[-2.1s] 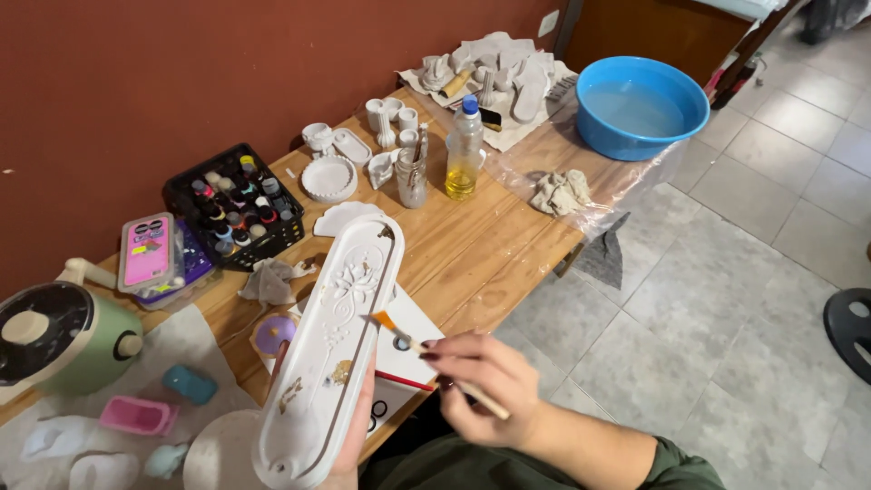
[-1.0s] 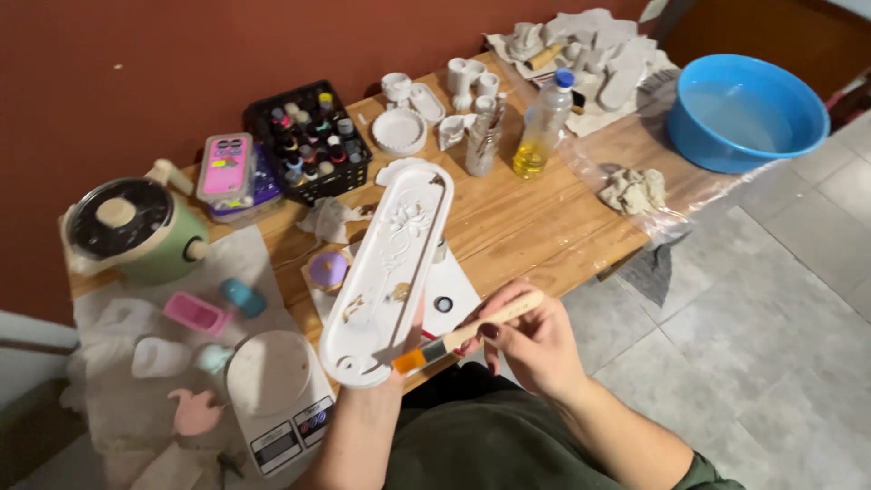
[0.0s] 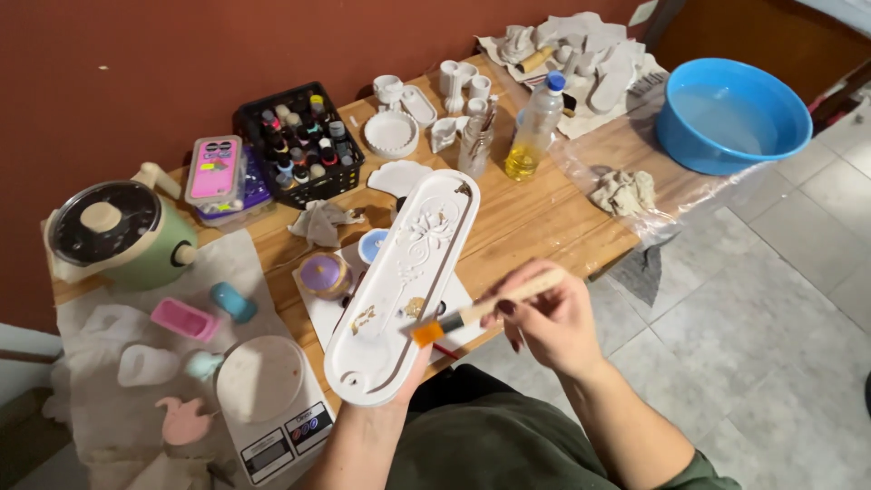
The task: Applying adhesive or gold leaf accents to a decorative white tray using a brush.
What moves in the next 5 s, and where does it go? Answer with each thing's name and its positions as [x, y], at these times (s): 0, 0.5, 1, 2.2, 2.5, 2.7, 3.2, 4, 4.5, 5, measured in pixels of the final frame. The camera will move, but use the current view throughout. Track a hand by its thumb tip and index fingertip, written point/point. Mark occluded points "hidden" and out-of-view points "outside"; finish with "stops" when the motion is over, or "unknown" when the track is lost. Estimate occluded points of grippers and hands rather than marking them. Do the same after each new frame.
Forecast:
long white embossed tray: [403, 287] [401, 295] [379, 284] [354, 279] [342, 292] [343, 297] [327, 311] [317, 316] [311, 310] [308, 319]
flat wooden brush with orange bristles: [487, 306] [555, 236] [519, 252] [466, 273] [489, 250] [493, 193] [260, 302] [270, 302] [265, 441] [263, 467]
left hand: [367, 286]/[391, 255] [349, 277]/[384, 245] [316, 283]/[368, 245] [278, 295]/[330, 244] [268, 307]/[319, 254] [265, 314]/[327, 256] [251, 329]/[312, 262] [234, 337]/[309, 263] [228, 337]/[300, 266] [220, 334]/[295, 264]
right hand: [520, 297]/[516, 284] [566, 246]/[564, 234] [524, 253]/[522, 250] [461, 275]/[464, 283] [491, 240]/[491, 248] [502, 182]/[493, 183] [267, 318]/[264, 305] [278, 318]/[277, 310] [267, 458]/[266, 410] outside/[283, 468]

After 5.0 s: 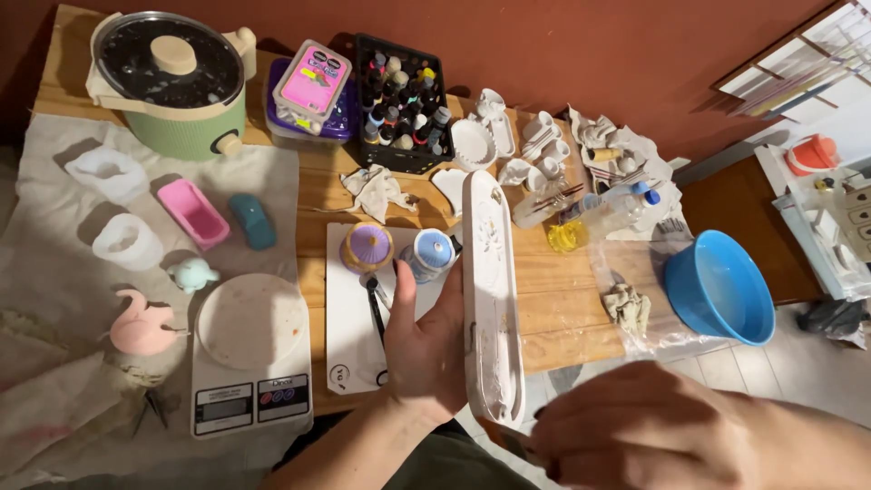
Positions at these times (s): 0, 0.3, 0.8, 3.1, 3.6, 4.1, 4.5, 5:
long white embossed tray: [491, 299] [495, 300] [497, 301] hidden hidden [513, 317] stops
flat wooden brush with orange bristles: [524, 446] [526, 443] [620, 378] [595, 131] [595, 218] [581, 259] [583, 237] [580, 286]
right hand: outside/[572, 462] outside/[570, 470] [629, 394]/[629, 372] [595, 123]/[582, 120] [575, 225]/[577, 213] [573, 263]/[576, 255] [571, 267]/[574, 254] [574, 321]/[574, 305]

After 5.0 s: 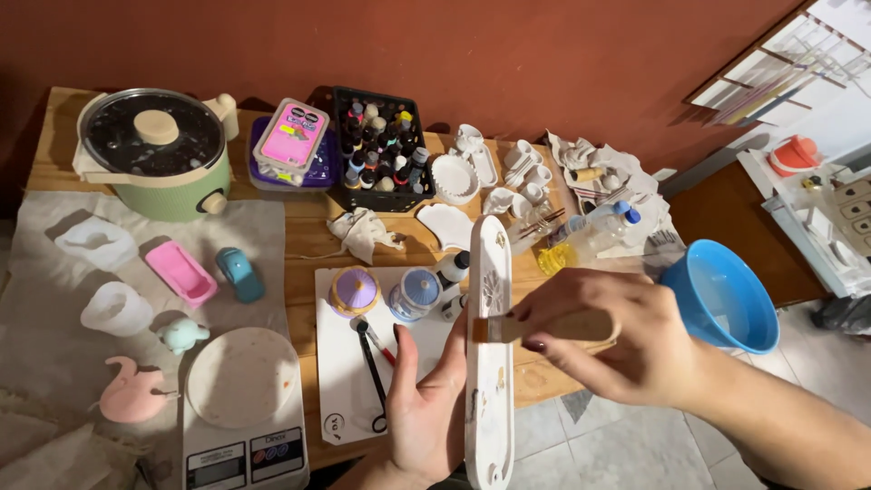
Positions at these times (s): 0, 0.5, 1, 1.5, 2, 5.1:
flat wooden brush with orange bristles: [542, 327] [547, 411] [528, 458] [573, 317] [593, 256] [625, 441]
left hand: [398, 331]/[490, 301] [393, 328]/[486, 295] [394, 322]/[490, 291] [385, 304]/[489, 285] [434, 314]/[496, 309] unknown
right hand: [539, 363]/[538, 346] [544, 447]/[562, 405] outside/[547, 475] outside [605, 264]/[595, 251] [645, 450]/[630, 440]

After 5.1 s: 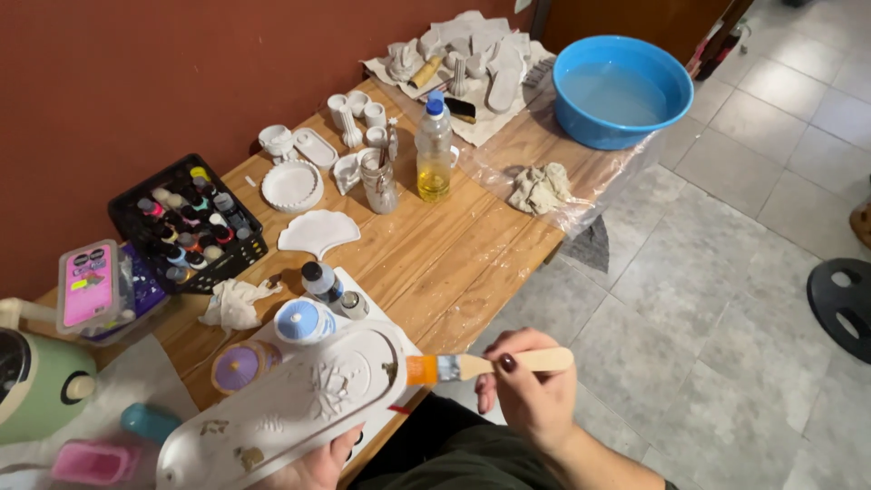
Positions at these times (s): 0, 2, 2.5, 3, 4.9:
flat wooden brush with orange bristles: [489, 365] [474, 291] [419, 304] [459, 399] [517, 296]
right hand: [509, 360]/[496, 358] [501, 288]/[482, 295] [429, 289]/[420, 311] [469, 397]/[458, 395] [522, 309]/[509, 296]

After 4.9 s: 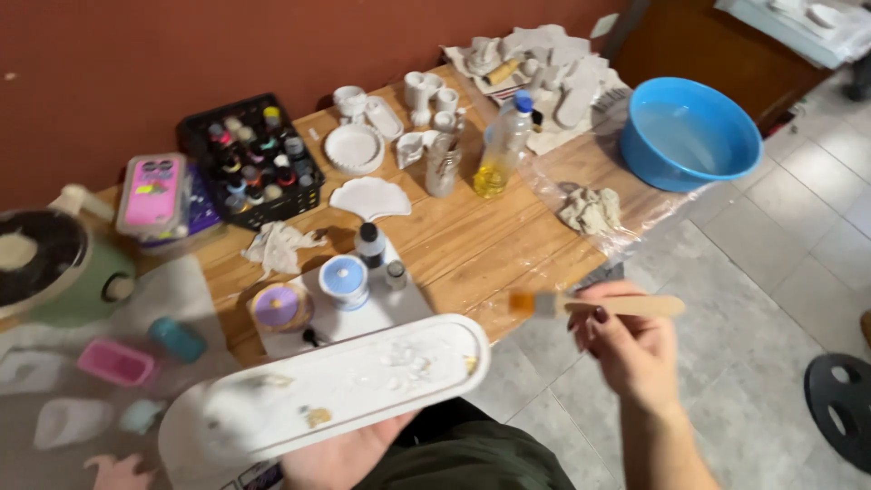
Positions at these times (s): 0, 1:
flat wooden brush with orange bristles: [596, 305] [401, 363]
right hand: [599, 318]/[585, 303] [407, 381]/[394, 363]

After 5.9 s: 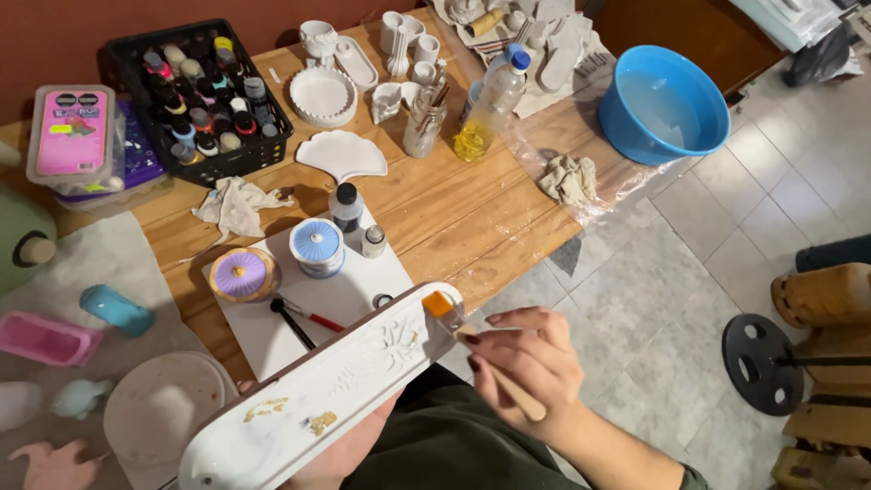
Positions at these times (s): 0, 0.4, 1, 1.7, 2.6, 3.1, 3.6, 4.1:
long white embossed tray: hidden [320, 395] [328, 401] [140, 426] [285, 398] [344, 384] [347, 371] [355, 364]
flat wooden brush with orange bristles: [483, 357] [489, 399] [499, 421] [555, 305] [497, 330] [380, 441] [376, 479] outside
right hand: [483, 355]/[486, 351] [482, 382]/[482, 375] [490, 399]/[489, 393] [574, 312]/[557, 300] [507, 341]/[501, 329] [378, 446]/[376, 434] [368, 478]/[365, 465] outside

